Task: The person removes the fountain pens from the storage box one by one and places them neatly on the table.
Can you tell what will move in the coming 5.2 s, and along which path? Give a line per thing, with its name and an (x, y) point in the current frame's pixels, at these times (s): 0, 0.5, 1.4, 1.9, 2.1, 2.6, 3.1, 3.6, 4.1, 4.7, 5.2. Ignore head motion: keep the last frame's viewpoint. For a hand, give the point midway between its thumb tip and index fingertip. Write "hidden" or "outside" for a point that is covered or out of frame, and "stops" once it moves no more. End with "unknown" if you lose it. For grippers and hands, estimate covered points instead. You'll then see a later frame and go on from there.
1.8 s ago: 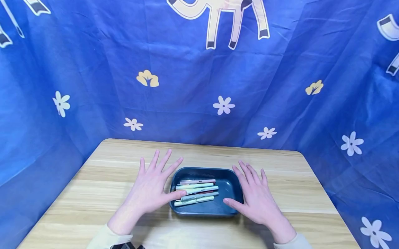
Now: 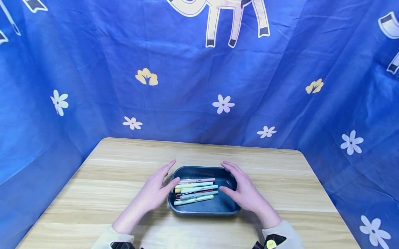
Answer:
right hand: (210, 176) (207, 176) (204, 176) (200, 179) (198, 180) (197, 182) (196, 182) (196, 182) (197, 184) (196, 180) (195, 178)

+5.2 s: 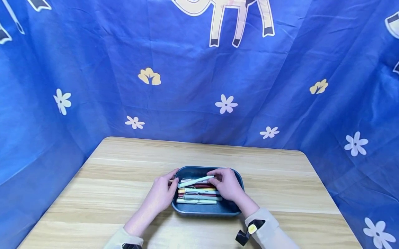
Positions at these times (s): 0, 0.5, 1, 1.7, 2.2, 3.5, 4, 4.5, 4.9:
mint green fountain pen: (196, 181) (199, 181) (204, 178) (234, 171) (257, 170) (269, 183) (269, 184) stops
right hand: (198, 178) (200, 177) (207, 175) (236, 170) (259, 170) (268, 181) (266, 183) stops

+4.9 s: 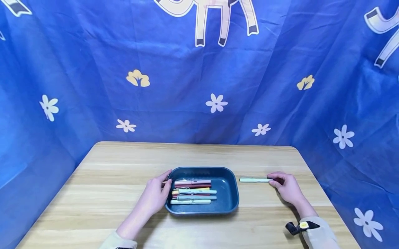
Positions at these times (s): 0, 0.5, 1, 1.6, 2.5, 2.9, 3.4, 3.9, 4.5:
mint green fountain pen: (256, 181) (248, 183) stops
right hand: (258, 179) (256, 173) (238, 169) (218, 168) (203, 170) (200, 170) (197, 173) (194, 178) (191, 182)

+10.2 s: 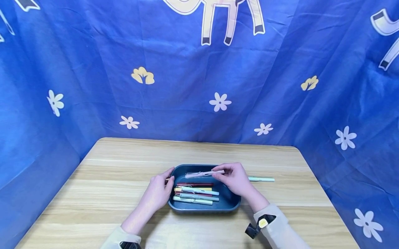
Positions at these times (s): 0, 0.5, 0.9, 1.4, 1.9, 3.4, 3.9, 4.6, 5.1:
pale pink fountain pen: (204, 174) (212, 171) (218, 171) (220, 171) (222, 170) (251, 176) (262, 177) (265, 185) (265, 188)
right hand: (201, 174) (208, 172) (214, 172) (217, 171) (219, 171) (247, 175) (258, 177) (260, 185) (260, 189)

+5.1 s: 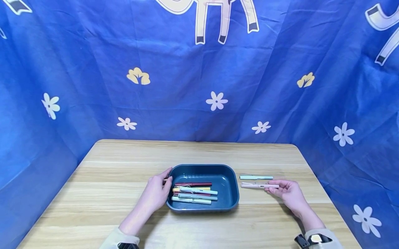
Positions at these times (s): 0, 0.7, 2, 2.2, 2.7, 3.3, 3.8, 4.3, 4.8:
right hand: (258, 187) (257, 187) (258, 186) (258, 186) (258, 181) (240, 175) (227, 172) (214, 171) (204, 173)

